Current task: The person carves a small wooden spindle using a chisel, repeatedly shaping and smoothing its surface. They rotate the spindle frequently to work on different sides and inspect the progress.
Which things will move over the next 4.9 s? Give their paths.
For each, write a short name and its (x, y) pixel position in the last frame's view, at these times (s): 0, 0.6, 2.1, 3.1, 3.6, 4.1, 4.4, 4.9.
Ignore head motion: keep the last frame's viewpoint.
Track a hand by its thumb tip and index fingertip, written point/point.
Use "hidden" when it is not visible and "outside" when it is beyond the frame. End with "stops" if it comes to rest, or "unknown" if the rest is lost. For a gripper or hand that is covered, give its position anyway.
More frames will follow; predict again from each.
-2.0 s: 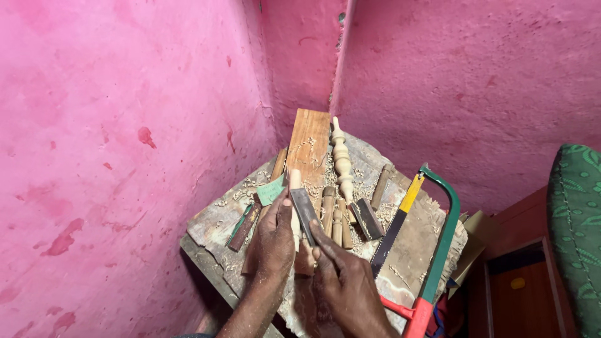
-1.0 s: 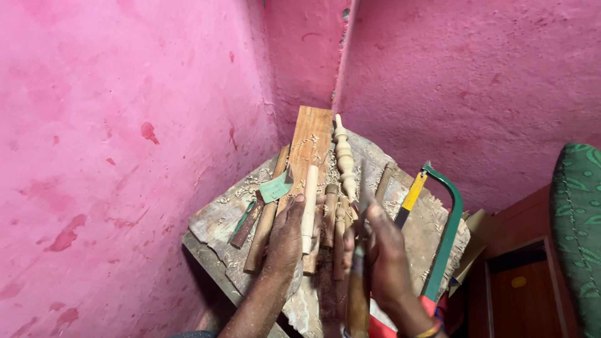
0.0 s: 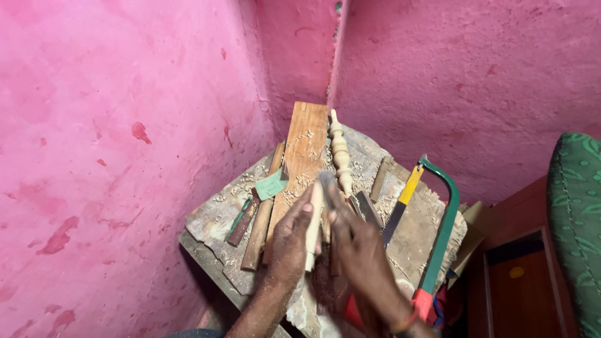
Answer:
flat steel chisel with wooden handle: (332, 197) (320, 212) (317, 219) (322, 206) (327, 201) (327, 208) (326, 205) (340, 192)
left hand: (306, 207)/(312, 188) (300, 205)/(307, 190) (295, 206)/(303, 200) (296, 205)/(305, 192) (297, 204)/(307, 192) (299, 210)/(309, 204) (301, 209)/(311, 200) (313, 205)/(317, 191)
right hand: (326, 217)/(325, 194) (326, 230)/(325, 205) (322, 240)/(322, 211) (324, 232)/(326, 207) (327, 239)/(325, 208) (326, 239)/(326, 210) (325, 240)/(326, 215) (337, 227)/(338, 204)

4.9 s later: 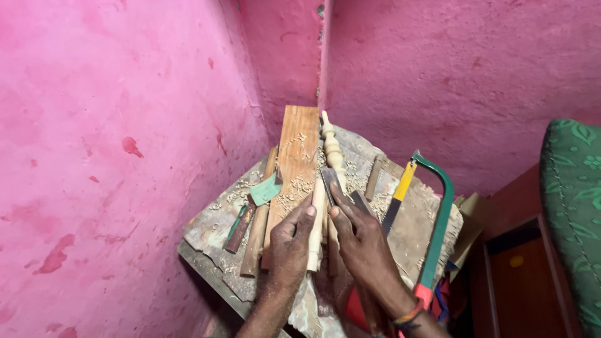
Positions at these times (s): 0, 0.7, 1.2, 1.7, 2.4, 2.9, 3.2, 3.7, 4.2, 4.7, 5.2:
small pale plain wooden spindle: (316, 223) (308, 224) (314, 230) (308, 226) (300, 219) (301, 222) (305, 217) (306, 221) (310, 229) (302, 224) (313, 221)
flat steel chisel with wooden handle: (334, 193) (320, 216) (327, 214) (320, 224) (312, 221) (310, 227) (314, 213) (317, 214) (319, 223) (314, 227) (327, 200)
left hand: (308, 208)/(312, 193) (300, 210)/(308, 199) (305, 213)/(313, 201) (300, 212)/(310, 203) (290, 211)/(301, 203) (291, 212)/(302, 201) (294, 210)/(304, 205) (299, 213)/(304, 204) (307, 217)/(313, 207) (295, 212)/(314, 210) (302, 215)/(310, 205)
right hand: (333, 228)/(333, 206) (324, 233)/(324, 207) (324, 237)/(324, 209) (320, 238)/(321, 210) (314, 246)/(315, 218) (314, 235)/(314, 207) (318, 241)/(318, 216) (317, 223)/(317, 197) (330, 233)/(329, 221) (326, 243)/(323, 224) (327, 225)/(328, 201)

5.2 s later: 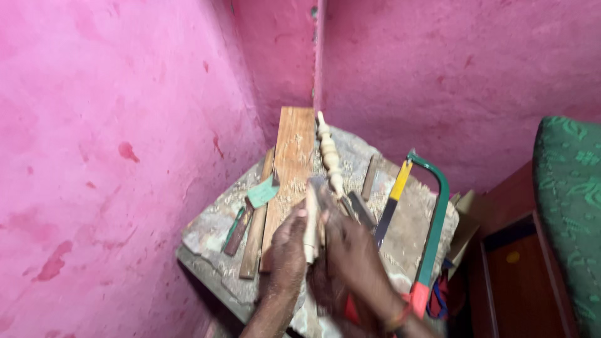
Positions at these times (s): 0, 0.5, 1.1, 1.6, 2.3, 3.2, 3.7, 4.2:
small pale plain wooden spindle: (311, 222) (308, 219) (310, 225) (309, 223) (298, 217) (298, 224) (292, 215) (293, 221)
flat steel chisel with wooden handle: (324, 200) (322, 206) (323, 204) (320, 204) (308, 228) (306, 223) (305, 230) (304, 232)
left hand: (299, 216)/(308, 206) (293, 215)/(307, 213) (298, 221)/(311, 211) (298, 215)/(315, 220) (288, 211)/(306, 214) (285, 216)/(294, 209) (280, 210)/(288, 198) (285, 218)/(302, 213)
right hand: (324, 225)/(326, 201) (324, 240)/(322, 220) (324, 227)/(325, 202) (323, 232)/(323, 210) (315, 235)/(315, 209) (309, 246)/(309, 223) (310, 251)/(307, 222) (309, 234)/(308, 204)

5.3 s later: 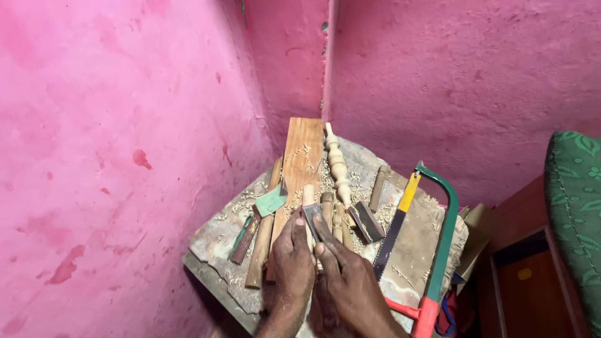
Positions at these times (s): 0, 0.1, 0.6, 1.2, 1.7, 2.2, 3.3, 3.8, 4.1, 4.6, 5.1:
small pale plain wooden spindle: (308, 227) (309, 222) (309, 226) (315, 222) (314, 222) (315, 229) (314, 228) (314, 229) (321, 233) (313, 227) (299, 222)
flat steel chisel with wooden handle: (317, 226) (321, 215) (319, 218) (327, 198) (325, 205) (325, 211) (327, 207) (327, 220) (335, 207) (324, 216) (311, 234)
left hand: (300, 216)/(304, 207) (299, 219)/(301, 206) (297, 220)/(308, 209) (301, 218)/(319, 223) (300, 216)/(315, 214) (300, 223)/(316, 222) (304, 220)/(321, 230) (299, 224)/(315, 224) (308, 229)/(324, 234) (303, 219)/(319, 224) (290, 215)/(309, 217)
right hand: (322, 234)/(320, 204) (323, 242)/(322, 214) (320, 238)/(320, 211) (324, 227)/(326, 216) (329, 233)/(327, 214) (329, 236)/(327, 211) (328, 229)/(325, 206) (325, 239)/(323, 211) (333, 227)/(331, 219) (327, 231)/(327, 209) (323, 235)/(319, 216)

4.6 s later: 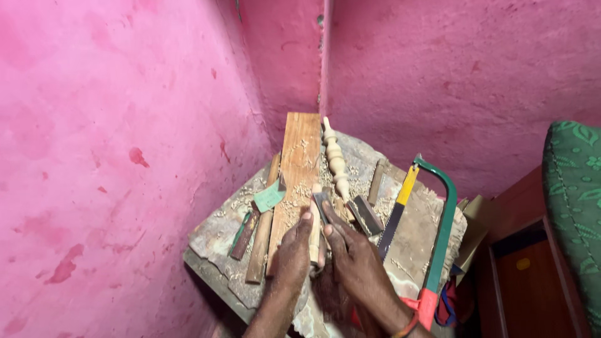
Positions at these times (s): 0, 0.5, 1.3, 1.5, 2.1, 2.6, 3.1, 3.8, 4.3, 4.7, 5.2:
small pale plain wooden spindle: (315, 225) (300, 221) (314, 226) (294, 212) (298, 219) (320, 227) (294, 216) (300, 213) (313, 214) (299, 208) (286, 204)
flat steel chisel with wooden handle: (325, 214) (312, 233) (325, 210) (305, 231) (309, 231) (331, 208) (308, 229) (312, 223) (337, 210) (332, 209) (324, 222)
left hand: (304, 217)/(320, 222) (291, 214)/(310, 216) (303, 216)/(324, 236) (282, 207)/(305, 203) (289, 212)/(310, 214) (312, 222)/(333, 231) (283, 213)/(303, 219) (288, 214)/(309, 211) (301, 209)/(325, 209) (290, 204)/(311, 210) (275, 203)/(300, 206)
right hand: (328, 229)/(328, 207) (324, 233)/(320, 214) (329, 229)/(327, 212) (317, 253)/(314, 223) (316, 235)/(315, 206) (338, 228)/(334, 217) (314, 242)/(311, 219) (315, 241)/(313, 214) (339, 223)/(340, 201) (334, 224)/(334, 202) (327, 241)/(325, 217)

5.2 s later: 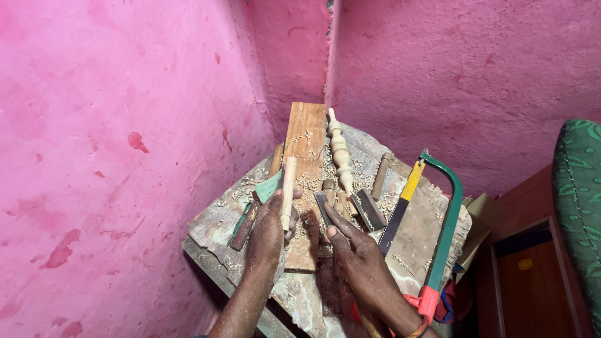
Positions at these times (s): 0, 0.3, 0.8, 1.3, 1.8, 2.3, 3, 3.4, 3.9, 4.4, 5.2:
small pale plain wooden spindle: (287, 194) (292, 196) (292, 195) (290, 197) (296, 198) (303, 209) (314, 217) (290, 205) (284, 201) (313, 214) (315, 213)
flat steel chisel with wooden handle: (326, 214) (316, 219) (305, 226) (306, 218) (310, 214) (312, 213) (325, 202) (300, 219) (298, 226) (321, 205) (326, 204)
left hand: (277, 193)/(302, 196) (281, 195)/(301, 201) (280, 193)/(284, 188) (276, 201)/(294, 195) (283, 200)/(301, 195) (291, 204)/(311, 205) (303, 211)/(320, 207) (276, 206)/(300, 215) (271, 202)/(296, 197) (302, 207)/(321, 222) (301, 210)/(320, 226)
right hand: (329, 233)/(327, 209) (320, 236)/(317, 211) (309, 248)/(306, 218) (311, 239)/(310, 211) (317, 233)/(314, 207) (316, 233)/(314, 205) (325, 222)/(326, 199) (305, 241)/(304, 215) (305, 246)/(305, 217) (321, 222)/(321, 197) (330, 224)/(328, 208)

